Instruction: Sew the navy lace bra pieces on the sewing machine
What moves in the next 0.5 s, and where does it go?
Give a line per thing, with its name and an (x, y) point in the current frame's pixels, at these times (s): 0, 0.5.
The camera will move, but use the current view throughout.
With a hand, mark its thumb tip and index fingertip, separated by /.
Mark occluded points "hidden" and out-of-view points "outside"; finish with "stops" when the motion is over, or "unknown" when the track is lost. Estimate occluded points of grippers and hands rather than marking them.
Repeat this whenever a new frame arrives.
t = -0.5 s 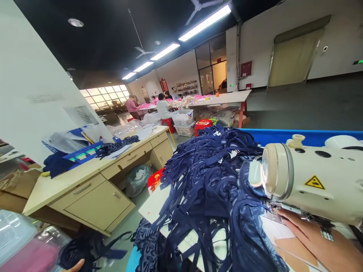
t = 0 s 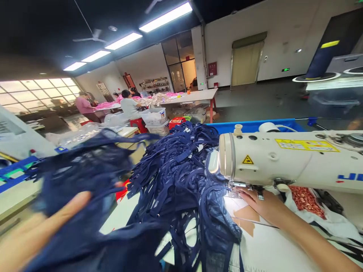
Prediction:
right hand: (246, 196)/(237, 190) (234, 203)/(227, 192)

